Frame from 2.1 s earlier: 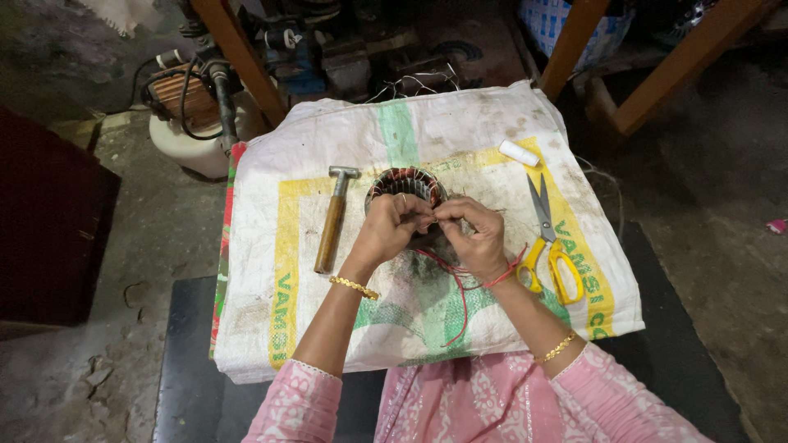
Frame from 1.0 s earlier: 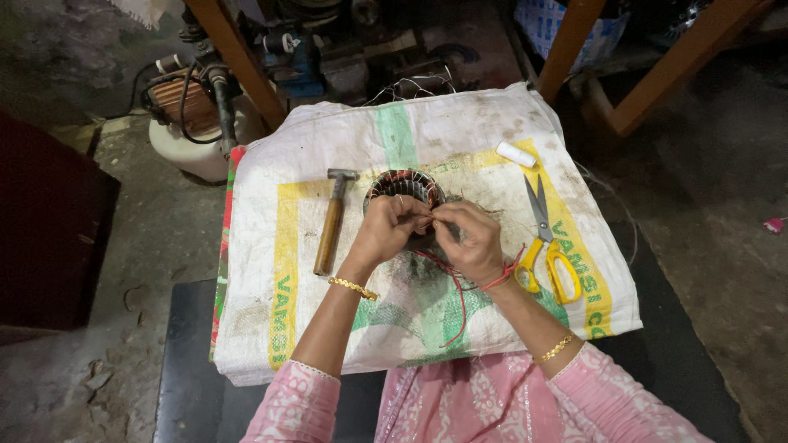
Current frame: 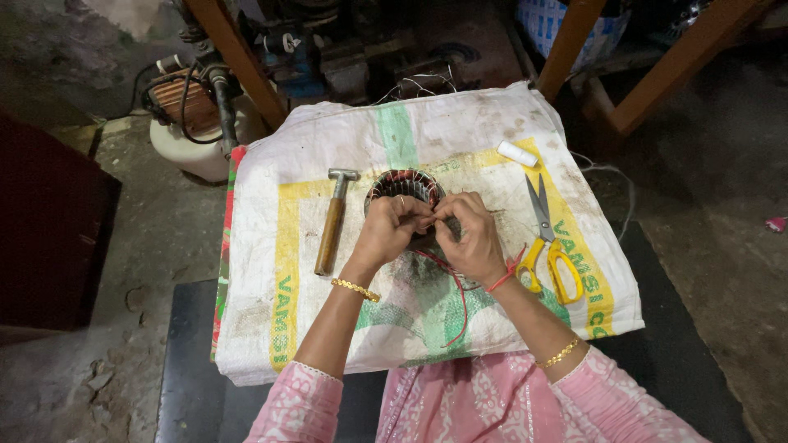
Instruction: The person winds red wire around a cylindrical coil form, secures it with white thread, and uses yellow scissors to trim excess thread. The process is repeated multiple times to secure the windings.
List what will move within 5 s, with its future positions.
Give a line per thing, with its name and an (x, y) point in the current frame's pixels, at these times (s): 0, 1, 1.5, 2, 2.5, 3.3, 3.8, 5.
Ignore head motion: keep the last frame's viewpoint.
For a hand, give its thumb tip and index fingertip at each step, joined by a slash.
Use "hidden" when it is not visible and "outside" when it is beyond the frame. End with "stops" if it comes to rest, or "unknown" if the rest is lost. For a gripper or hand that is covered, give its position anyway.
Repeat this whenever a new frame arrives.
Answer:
right hand: (439, 223)/(440, 217) (441, 222)/(441, 215) (441, 220)/(442, 217) (440, 219)/(443, 215) (436, 218)/(438, 217) (468, 201)/(465, 196) (449, 221)/(461, 219) (464, 213)/(467, 211)

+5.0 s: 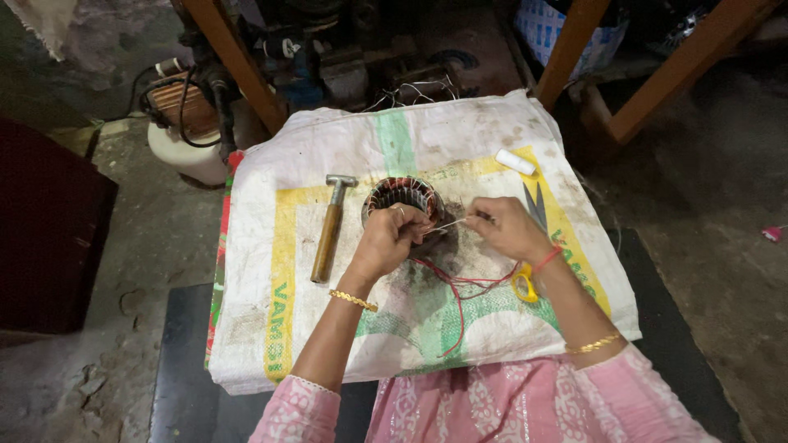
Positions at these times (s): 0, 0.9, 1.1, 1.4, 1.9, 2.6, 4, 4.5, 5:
white thread spool: (516, 162) (516, 162) (516, 162) (509, 170) (453, 211) (454, 206) (446, 206) stops
white binding thread: (446, 225) (445, 253) (439, 241) (438, 241) (437, 242) (444, 240) (474, 208) (438, 233) (436, 232)
left hand: (412, 231)/(424, 223) (417, 230)/(427, 220) (417, 230)/(427, 220) (417, 228)/(429, 220) (423, 230)/(424, 180) (428, 223)/(433, 205) stops
right hand: (464, 222)/(468, 219) (469, 282)/(475, 277) (521, 191)/(526, 190) (496, 187)/(518, 178) (466, 218)/(466, 209) (463, 204)/(458, 201) (495, 204)/(493, 218) (564, 164)/(555, 174) (537, 170)/(537, 127)

